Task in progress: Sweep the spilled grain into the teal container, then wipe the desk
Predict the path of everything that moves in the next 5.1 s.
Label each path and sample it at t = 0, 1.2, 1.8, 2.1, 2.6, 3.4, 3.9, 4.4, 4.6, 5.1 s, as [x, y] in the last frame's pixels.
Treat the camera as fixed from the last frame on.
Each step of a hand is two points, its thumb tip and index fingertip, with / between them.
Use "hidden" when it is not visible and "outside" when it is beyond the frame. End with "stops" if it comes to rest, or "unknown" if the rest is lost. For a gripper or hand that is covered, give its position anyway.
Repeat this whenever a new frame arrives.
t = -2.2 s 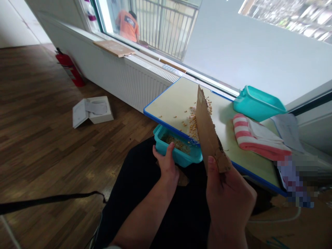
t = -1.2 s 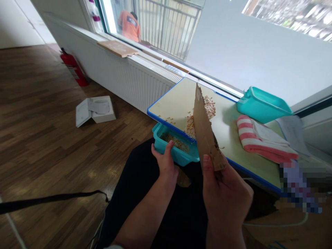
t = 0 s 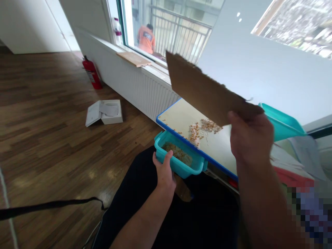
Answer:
brown cardboard piece: [206, 92] [171, 115] [178, 128] [185, 132] [188, 129] [195, 129] [198, 137] [199, 146] [200, 146] [201, 156]
teal container with grain: [179, 156] [168, 150] [179, 156] [186, 160] [186, 160] [189, 162] [191, 165] [194, 167] [193, 167] [198, 171]
pile of spilled grain: [200, 130] [200, 130] [201, 133] [206, 133] [207, 130] [201, 133] [209, 126] [215, 124] stops
left hand: [170, 150]/[156, 150] [156, 145]/[147, 144] [169, 151]/[157, 149] [176, 154]/[165, 151] [178, 154]/[163, 151] [182, 158]/[167, 153] [184, 160]/[166, 156] [186, 161]/[169, 156] [185, 160]/[167, 156] [191, 163]/[172, 158]
right hand: [229, 115]/[230, 106] [193, 104]/[194, 103] [205, 114]/[205, 113] [210, 114]/[211, 114] [211, 107]/[213, 107] [223, 124]/[222, 122] [230, 132]/[228, 130] [234, 140]/[232, 138] [235, 141]/[234, 140] [241, 152]/[240, 151]

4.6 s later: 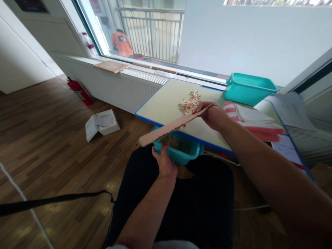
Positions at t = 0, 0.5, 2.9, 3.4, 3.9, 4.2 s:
brown cardboard piece: [173, 126] [174, 134] [194, 81] [191, 86] [190, 93] [190, 95]
left hand: [167, 143]/[154, 145] [171, 143]/[157, 145] [169, 143]/[162, 141] [169, 145]/[161, 143] [169, 145]/[160, 144] [168, 145]/[159, 145]
right hand: [201, 113]/[199, 112] [205, 121]/[203, 120] [207, 81]/[209, 81] [209, 90]/[211, 84] [211, 97]/[213, 91] [211, 99]/[212, 93]

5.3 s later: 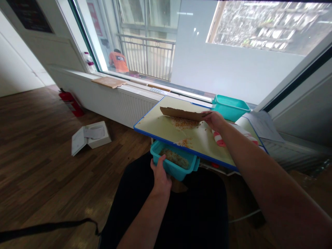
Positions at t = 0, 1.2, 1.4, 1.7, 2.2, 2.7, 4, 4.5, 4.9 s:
brown cardboard piece: [183, 114] [180, 126] [180, 127] [180, 131] [180, 132] [182, 132] [154, 100] [148, 107] [147, 111]
teal container with grain: [174, 159] [174, 159] [174, 159] [173, 160] [175, 159] [177, 161] [154, 154] [144, 151] [141, 149]
pile of spilled grain: [184, 124] [183, 131] [183, 132] [183, 135] stops
left hand: [164, 155]/[154, 156] [164, 154]/[153, 156] [164, 154]/[153, 156] [164, 153]/[154, 156] [166, 154]/[155, 156] [168, 155]/[157, 157] [140, 151]/[136, 153] [129, 149]/[127, 150] [126, 148]/[123, 148]
right hand: [202, 118]/[203, 113] [204, 129]/[203, 124] [204, 131]/[203, 125] [204, 133]/[203, 128] [205, 134]/[203, 130] [205, 134]/[204, 129] [169, 103]/[169, 99] [164, 106]/[162, 101] [164, 108]/[162, 102]

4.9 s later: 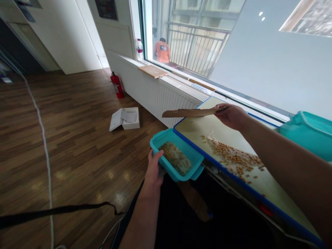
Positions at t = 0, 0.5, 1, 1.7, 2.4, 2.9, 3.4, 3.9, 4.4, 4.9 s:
brown cardboard piece: [193, 113] [195, 121] [200, 135] [212, 162] [224, 186] [234, 180] [282, 168] [331, 154] [306, 156] [301, 153]
teal container with grain: [176, 155] [183, 160] [193, 168] [211, 184] [226, 199] [224, 195] [223, 191] [222, 189] stops
pile of spilled grain: [233, 156] [233, 156] [233, 156] [239, 163] [234, 157] [237, 164] [242, 162] stops
left hand: [162, 150]/[157, 147] [169, 153]/[162, 149] [179, 161]/[169, 155] [199, 178]/[182, 167] [209, 185]/[196, 176] [213, 184]/[193, 174] [212, 183]/[194, 174] [212, 181]/[196, 170] stops
right hand: [216, 115]/[218, 107] [220, 120]/[221, 115] [230, 132]/[231, 128] [251, 154]/[255, 150] [273, 167]/[276, 170] [301, 181]/[309, 181] unknown

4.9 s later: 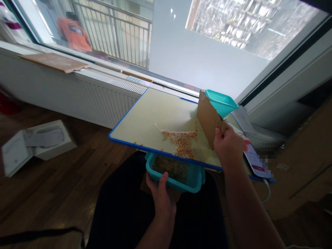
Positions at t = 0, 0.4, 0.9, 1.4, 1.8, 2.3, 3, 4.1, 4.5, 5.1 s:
brown cardboard piece: [210, 120] [207, 121] [202, 126] [192, 128] [191, 131] [188, 131] [184, 133] [166, 131] [159, 130] [167, 132]
teal container with grain: [174, 172] [174, 172] [174, 173] [174, 173] [175, 172] [175, 172] [172, 172] [158, 169] [153, 168] [154, 166]
pile of spilled grain: [183, 142] [183, 142] [183, 142] [181, 142] [182, 143] [180, 143] [174, 144] [162, 140] [158, 140] [156, 138]
left hand: [164, 172]/[150, 168] [164, 172]/[150, 168] [164, 174]/[150, 169] [164, 174]/[149, 171] [165, 173]/[150, 170] [165, 173]/[150, 170] [165, 172]/[147, 171] [152, 169]/[135, 172] [148, 169]/[131, 172] [144, 168]/[128, 172]
right hand: [218, 130]/[220, 123] [216, 133]/[217, 127] [214, 139]/[214, 132] [207, 146]/[206, 138] [205, 149]/[204, 142] [201, 151]/[201, 143] [194, 154]/[194, 144] [175, 156]/[174, 142] [168, 156]/[167, 139] [176, 150]/[177, 143]

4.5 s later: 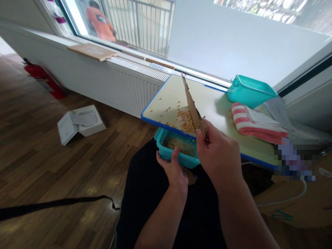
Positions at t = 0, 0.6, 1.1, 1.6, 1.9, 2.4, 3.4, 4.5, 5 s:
brown cardboard piece: [193, 109] [200, 111] [186, 63] [164, 82] [161, 89] [161, 97] [173, 111] [189, 130] [202, 140]
teal container with grain: [178, 148] [178, 146] [179, 148] [174, 147] [170, 146] [156, 144] [172, 149] [192, 158] [205, 161]
pile of spilled grain: [186, 122] [184, 120] [184, 120] [184, 120] [184, 120] [184, 120] [185, 122] [200, 131] [204, 115]
left hand: [175, 147]/[158, 150] [171, 146]/[155, 149] [168, 147]/[156, 149] [161, 147]/[150, 150] [157, 147]/[147, 149] [142, 145]/[135, 147] [157, 148]/[146, 146] [178, 153]/[162, 151] [188, 156]/[174, 152]
right hand: [202, 132]/[199, 119] [211, 128]/[209, 124] [205, 75]/[208, 70] [186, 81]/[188, 76] [185, 86]/[186, 81] [185, 89]/[187, 84] [194, 92]/[200, 90] [214, 107]/[219, 105] [229, 112]/[233, 111]

